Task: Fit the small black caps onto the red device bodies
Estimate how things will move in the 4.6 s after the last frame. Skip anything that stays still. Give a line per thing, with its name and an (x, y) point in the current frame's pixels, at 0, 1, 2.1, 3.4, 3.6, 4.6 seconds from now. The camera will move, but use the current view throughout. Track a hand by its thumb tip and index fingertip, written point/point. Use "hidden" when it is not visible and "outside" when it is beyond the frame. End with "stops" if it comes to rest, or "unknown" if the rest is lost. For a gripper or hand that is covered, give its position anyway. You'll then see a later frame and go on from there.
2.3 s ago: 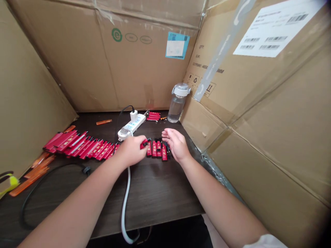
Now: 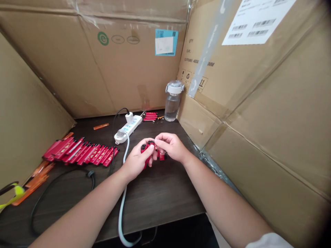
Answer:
bunch of red lighter bodies: (147, 150) (145, 147) (152, 150) (152, 147) (154, 145) (150, 146)
left hand: (155, 145)/(156, 143) (152, 147)/(151, 137) (154, 152)/(159, 139) (150, 150)/(155, 136) (151, 150)/(154, 135) (148, 148)/(152, 135)
right hand: (155, 141)/(156, 144) (152, 143)/(151, 146) (158, 145)/(161, 151) (155, 141)/(157, 147) (156, 139)/(159, 147) (155, 139)/(154, 144)

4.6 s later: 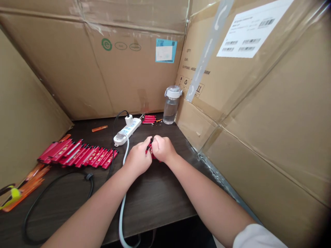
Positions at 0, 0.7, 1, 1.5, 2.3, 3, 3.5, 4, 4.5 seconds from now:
bunch of red lighter bodies: (149, 147) (147, 150) (145, 148) (146, 146) (148, 143) (145, 143) (140, 148) hidden hidden
left hand: (148, 150)/(151, 137) (149, 156)/(150, 153) (150, 149)/(150, 139) (149, 147)/(151, 140) (149, 146)/(151, 139) (147, 145)/(146, 139) (142, 149)/(138, 152) (147, 151)/(142, 150) (144, 146)/(146, 153)
right hand: (154, 141)/(154, 146) (157, 147)/(159, 150) (154, 145)/(154, 147) (151, 147)/(149, 144) (150, 143)/(151, 144) (158, 135)/(162, 137) (158, 143)/(159, 145) (157, 144)/(158, 146) (160, 136)/(161, 140)

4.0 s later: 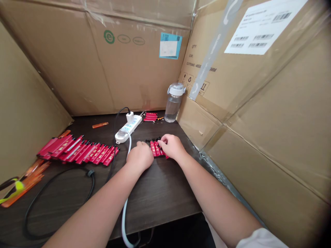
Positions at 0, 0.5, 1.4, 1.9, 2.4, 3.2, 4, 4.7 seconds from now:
red lighter body: hidden (147, 153) (146, 148) (147, 148) (148, 147) (151, 143) (152, 145) (144, 144)
left hand: (148, 148)/(143, 147) (146, 144)/(147, 151) (149, 154)/(145, 156) (150, 153)/(146, 156) (141, 134)/(144, 142) (153, 140)/(154, 139) (154, 148)/(155, 140) (147, 144)/(149, 139)
right hand: (159, 142)/(160, 143) (162, 134)/(163, 137) unknown

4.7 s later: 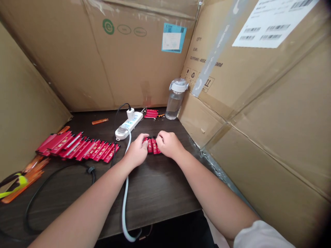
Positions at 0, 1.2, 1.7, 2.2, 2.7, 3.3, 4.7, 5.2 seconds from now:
red lighter body: (145, 141) (150, 141) (151, 143) (149, 147) (147, 148) (148, 153) (145, 145) (144, 149)
left hand: (148, 141)/(150, 136) (155, 140)/(152, 137) (156, 144)/(155, 141) (153, 140)/(152, 136) (152, 142)/(153, 144) (156, 148)/(155, 153) (147, 145)/(145, 148) (147, 145)/(144, 147)
right hand: (159, 137)/(158, 142) (152, 141)/(153, 139) (151, 143)/(155, 143) (158, 137)/(160, 139) (156, 138)/(154, 138) (156, 150)/(156, 148) (161, 144)/(159, 144) (161, 142)/(159, 144)

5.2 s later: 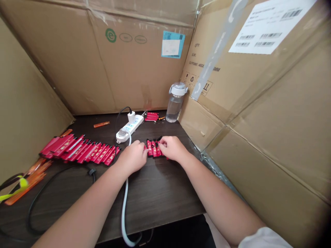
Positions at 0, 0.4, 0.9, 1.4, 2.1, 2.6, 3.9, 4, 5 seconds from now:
handful of red lighter bodies: hidden (110, 153) (113, 150) (114, 148) (106, 144) hidden hidden hidden (147, 152)
left hand: (147, 148)/(145, 150) (114, 151)/(107, 146) (117, 154)/(109, 147) (117, 154)/(112, 149) (114, 149)/(111, 145) unknown
right hand: (161, 144)/(160, 147) (161, 143)/(161, 146) (161, 143)/(161, 146) (161, 143)/(161, 146) (161, 143)/(161, 146) (160, 144)/(160, 146) (160, 145)/(160, 148) (159, 146)/(159, 148) (151, 144)/(152, 149)

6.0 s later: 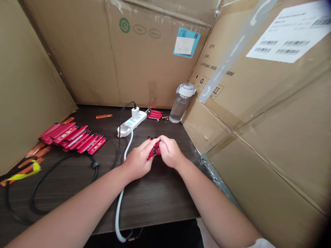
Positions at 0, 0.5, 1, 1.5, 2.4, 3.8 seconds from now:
handful of red lighter bodies: (154, 150) (154, 152) (152, 150) (152, 150) hidden (147, 147)
right hand: (161, 142)/(159, 148) (159, 141)/(162, 147) (156, 141)/(158, 147) (158, 140)/(158, 147) (159, 142)/(159, 146) (154, 143)/(153, 142)

